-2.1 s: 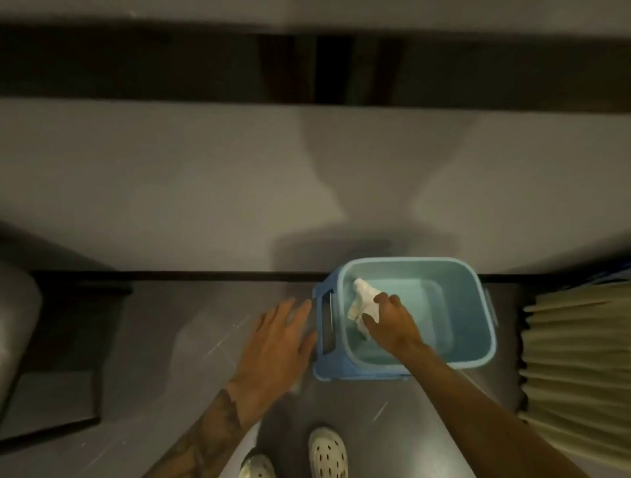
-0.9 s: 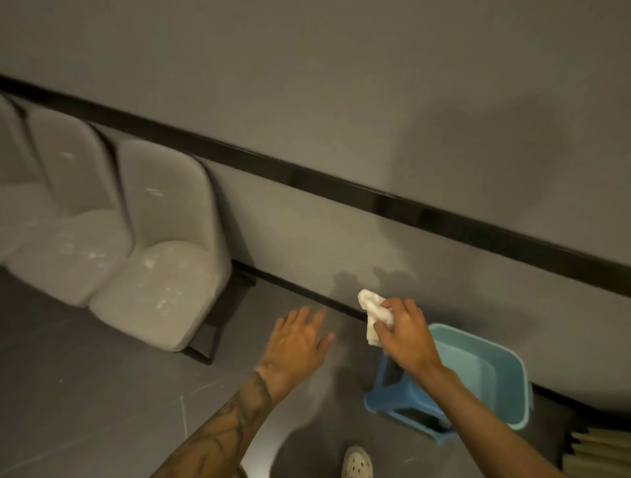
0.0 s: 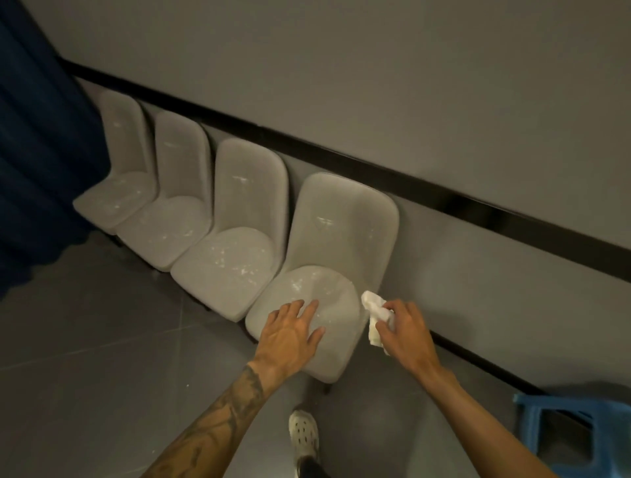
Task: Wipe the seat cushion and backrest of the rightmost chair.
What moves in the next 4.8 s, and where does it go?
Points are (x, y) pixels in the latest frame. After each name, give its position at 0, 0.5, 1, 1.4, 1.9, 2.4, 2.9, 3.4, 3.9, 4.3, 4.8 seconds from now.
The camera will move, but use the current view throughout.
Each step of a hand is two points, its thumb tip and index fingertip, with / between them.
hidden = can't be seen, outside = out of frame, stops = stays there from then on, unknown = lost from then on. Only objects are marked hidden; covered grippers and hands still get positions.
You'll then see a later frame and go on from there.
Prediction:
small white towel: (377, 315) (334, 271) (316, 307) (335, 311) (341, 305) (332, 302) (334, 298) (344, 293) (331, 290) (327, 289) (319, 288)
left hand: (322, 324)/(314, 295) (276, 265)/(277, 247) (255, 282)/(265, 268) (272, 295)/(273, 296) (278, 293)/(282, 290) stops
right hand: (380, 323)/(383, 310) (333, 279)/(340, 271) (310, 313)/(320, 309) (329, 315)/(338, 314) (341, 304)/(345, 310) (331, 303)/(334, 308) (333, 297)/(338, 302) (345, 296)/(348, 300) (329, 291)/(334, 296) (327, 291)/(330, 290) (319, 291)/(320, 283)

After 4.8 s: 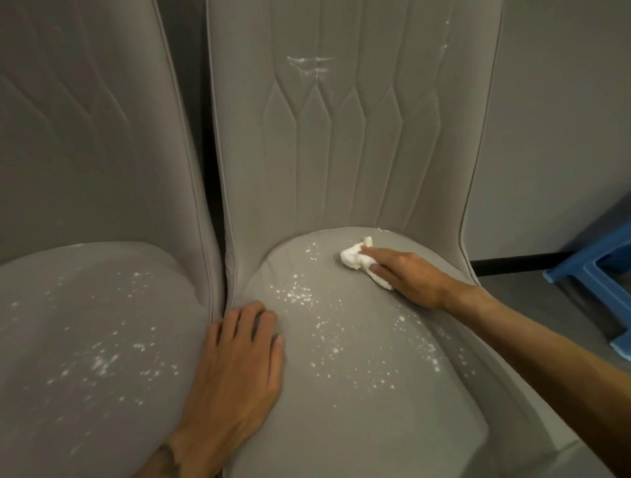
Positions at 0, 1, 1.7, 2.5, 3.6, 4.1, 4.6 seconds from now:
small white towel: (361, 259) (338, 257) (296, 258) (313, 263) (381, 257) (388, 284) (389, 327)
right hand: (366, 265)/(351, 250) (343, 263)/(336, 244) (301, 262)/(289, 250) (313, 267)/(328, 262) (383, 257)/(393, 259) (390, 289)/(400, 295) (397, 335)/(404, 338)

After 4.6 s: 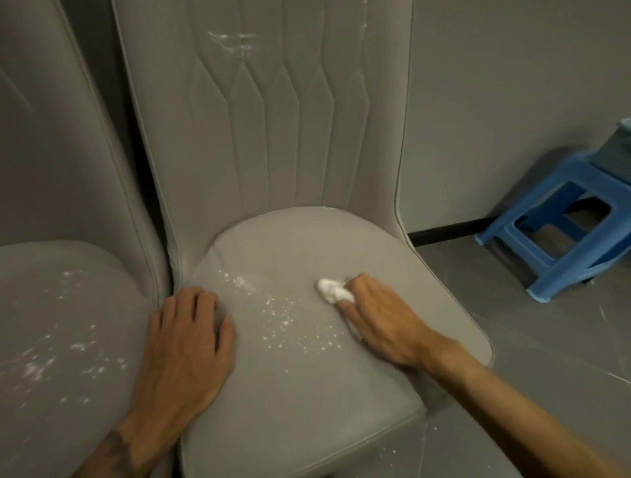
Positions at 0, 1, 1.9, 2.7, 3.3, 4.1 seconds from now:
small white towel: (335, 293) (381, 296) (334, 280) (270, 254) (214, 274) (237, 316)
left hand: (223, 321)/(214, 314) (221, 321)/(214, 316) (214, 323)/(212, 320) (199, 332)/(190, 312) (191, 333)/(190, 311) (183, 338)/(188, 318)
right hand: (341, 299)/(350, 302) (386, 302)/(389, 303) (341, 284)/(349, 284) (276, 251)/(286, 251) (220, 277)/(229, 274) (244, 312)/(246, 310)

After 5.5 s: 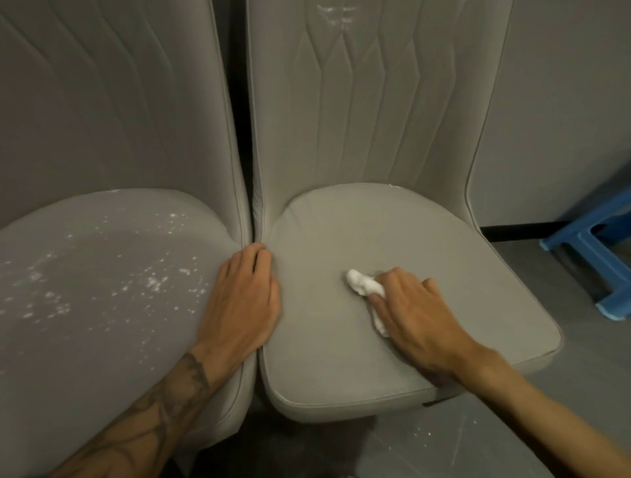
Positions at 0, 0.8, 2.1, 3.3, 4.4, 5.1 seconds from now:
small white towel: (367, 289) (295, 253) (295, 353) (405, 227) (388, 186) (335, 185)
left hand: (267, 276)/(267, 265) (252, 270)/(258, 259) (257, 273)/(261, 264) (253, 276)/(261, 270) (274, 245)/(275, 235) (273, 246)/(275, 234)
right hand: (373, 294)/(371, 293) (301, 253)/(307, 253) (306, 369)/(298, 350) (417, 235)/(420, 236) (398, 195)/(390, 186) (347, 192)/(341, 193)

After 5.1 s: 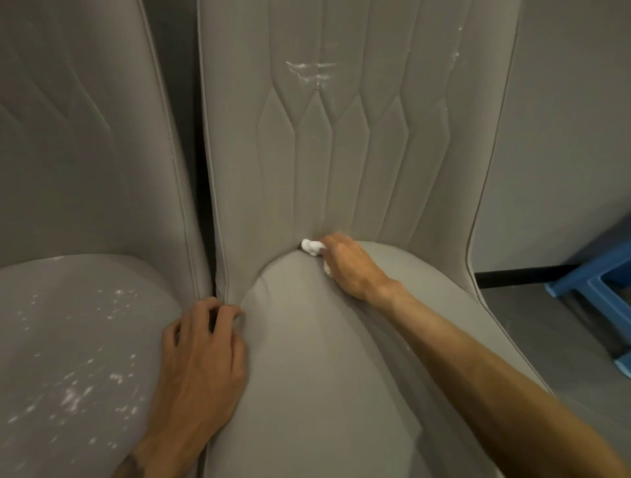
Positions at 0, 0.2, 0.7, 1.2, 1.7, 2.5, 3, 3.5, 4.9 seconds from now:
small white towel: (314, 248) (320, 245) (269, 271) (274, 290) (265, 344) (346, 367) outside (319, 255) outside
left hand: (232, 337)/(237, 319) (234, 336)/(237, 319) (231, 336)/(235, 320) (221, 343)/(231, 326) (206, 350)/(224, 332) (215, 346)/(229, 333) (214, 354)/(225, 335) (237, 314)/(233, 309) (261, 39)/outside
right hand: (329, 256)/(322, 258) (331, 248)/(325, 247) (280, 273)/(280, 279) (276, 292)/(265, 293) (281, 344)/(262, 338) (344, 384)/(333, 366) outside (326, 258)/(316, 247) outside

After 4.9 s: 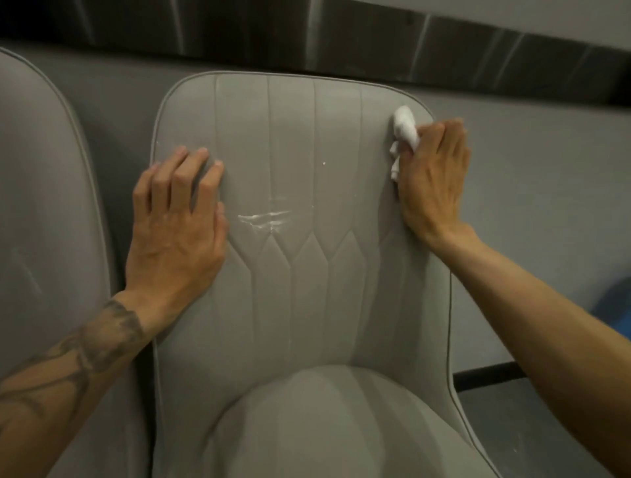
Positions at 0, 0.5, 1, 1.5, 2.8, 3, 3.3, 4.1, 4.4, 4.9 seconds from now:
small white towel: (403, 135) (386, 146) (385, 153) (348, 233) (331, 147) (317, 153) (278, 227) (267, 215) (284, 134) (236, 190)
left hand: (214, 201)/(207, 157) (213, 202)/(207, 160) (214, 203)/(208, 161) (215, 204)/(208, 162) (215, 205)/(209, 161) (214, 204)/(209, 162) (214, 204)/(210, 161) (199, 201)/(184, 156) (191, 204)/(185, 158) (183, 204)/(181, 157)
right hand: (409, 142)/(421, 141) (395, 147)/(405, 152) (391, 163)/(399, 167) (357, 245)/(363, 236) (333, 152)/(347, 155) (325, 154)/(338, 153) (290, 232)/(296, 225) (278, 222)/(288, 220) (289, 144)/(304, 146) (243, 197)/(256, 198)

